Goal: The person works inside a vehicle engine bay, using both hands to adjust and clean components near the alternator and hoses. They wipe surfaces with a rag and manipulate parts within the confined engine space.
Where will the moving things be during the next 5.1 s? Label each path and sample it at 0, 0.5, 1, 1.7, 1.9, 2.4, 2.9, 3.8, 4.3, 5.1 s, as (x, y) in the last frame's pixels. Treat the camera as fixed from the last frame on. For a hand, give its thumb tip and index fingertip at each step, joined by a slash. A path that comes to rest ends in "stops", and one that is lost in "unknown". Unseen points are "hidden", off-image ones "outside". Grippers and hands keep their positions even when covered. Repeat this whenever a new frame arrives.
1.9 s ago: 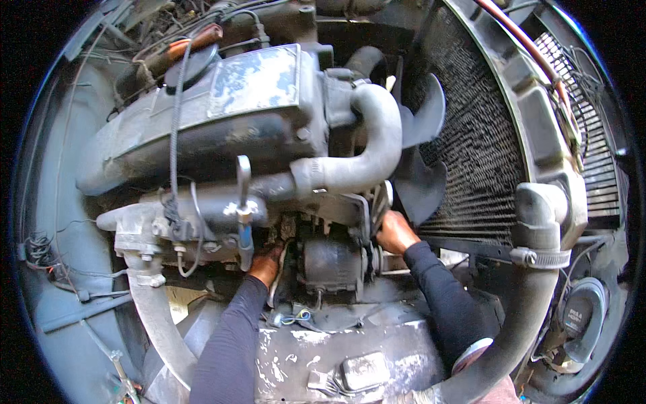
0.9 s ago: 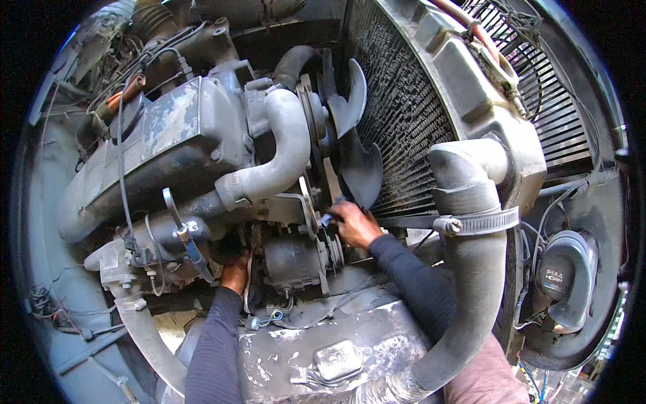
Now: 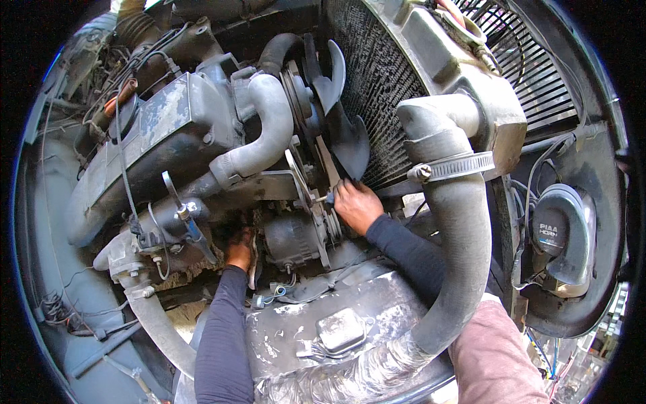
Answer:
light blue rag: (331, 197) (336, 201) (342, 206) (326, 188) (333, 192) (337, 204) (359, 232) hidden hidden (344, 208)
black and beige rag: (252, 258) (247, 257) (280, 170) (328, 43) (333, 42) (349, 68) (353, 71) (228, 280) (235, 290) (234, 299)
radiator fan: (336, 111) (336, 111) (336, 111) (319, 79) (328, 83) (340, 108) (352, 136) (335, 110) stops
left hand: (248, 229)/(245, 231) (247, 232)/(243, 233) (284, 159)/(270, 154) (329, 41)/(327, 40) (328, 43)/(327, 39) (350, 58)/(344, 60) (315, 32)/(318, 39) (194, 263)/(203, 242) (198, 276)/(207, 253) (177, 281)/(179, 255)
right hand: (344, 203)/(342, 193) (337, 208)/(330, 199) (362, 210)/(364, 195) (340, 195)/(344, 192) (336, 193)/(342, 192) (342, 198)/(350, 201) (361, 247)/(365, 242) (323, 190)/(325, 190) (319, 187)/(321, 187) (353, 207)/(361, 203)

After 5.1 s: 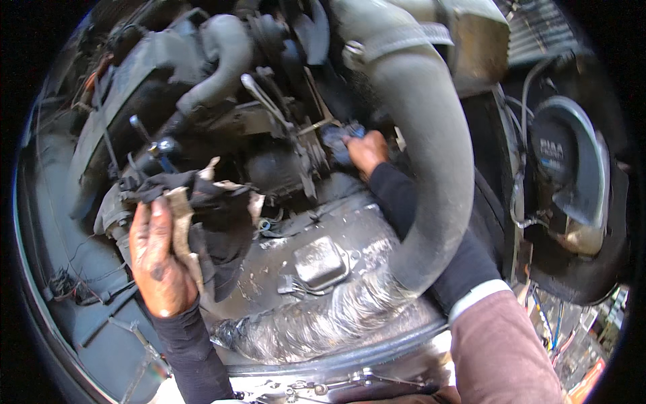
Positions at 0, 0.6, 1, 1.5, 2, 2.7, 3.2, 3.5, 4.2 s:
light blue rag: (341, 141) (298, 137) (304, 136) (326, 129) (348, 156) outside outside outside (510, 352)
black and beige rag: (210, 227) (201, 288) (213, 272) (224, 274) (224, 271) outside outside (302, 393) hidden
left hand: (152, 211)/(158, 189) (143, 282)/(155, 261) (152, 257)/(167, 237) (164, 254)/(177, 235) (187, 251)/(195, 229) outside outside (345, 382)/(348, 371) (326, 368)/(320, 354)
right hand: (350, 140)/(360, 136) (295, 132)/(292, 127) (301, 127)/(297, 130) (332, 127)/(341, 127) (367, 147)/(361, 145) outside/(431, 391) outside outside (509, 366)/(516, 342)

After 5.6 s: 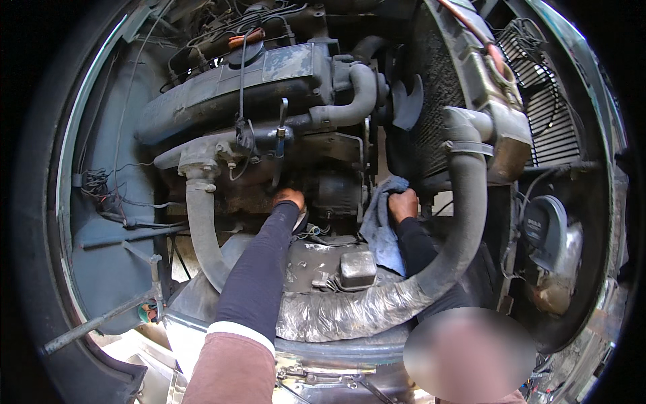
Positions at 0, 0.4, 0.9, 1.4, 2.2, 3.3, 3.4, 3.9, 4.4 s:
light blue rag: (382, 224) (373, 216) (374, 223) (379, 229) (362, 225) (375, 231) stops
black and beige rag: (301, 217) (295, 197) (298, 203) (314, 209) (286, 216) (303, 213) stops
left hand: (288, 194)/(284, 196) (285, 179)/(296, 181) (278, 186)/(289, 187) (300, 188)/(307, 193) (285, 203)/(286, 197) (296, 211)/(298, 205) (297, 209)/(298, 203) (298, 209)/(298, 204) (301, 216)/(304, 210)
right hand: (389, 192)/(392, 189) (379, 187)/(383, 186) (382, 182)/(377, 186) (377, 179)/(372, 185) (368, 174)/(361, 180) (377, 184)/(372, 187) (376, 184)/(372, 188) (376, 182)/(374, 188) (379, 196)/(378, 198)

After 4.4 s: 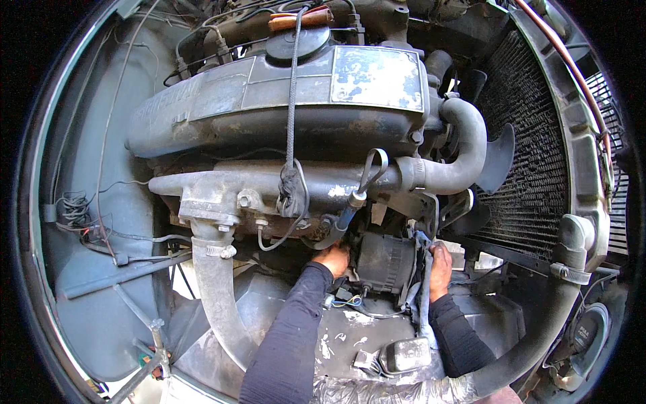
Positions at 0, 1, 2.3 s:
alternator: (387, 263) (400, 275) hidden
light blue rag: (424, 288) (435, 281) outside
black and beige rag: (347, 259) (373, 317) hidden
left hand: (341, 259)/(343, 250) (385, 294)/(356, 295) unknown
right hand: (433, 250)/(430, 250) (416, 235)/(410, 238) outside

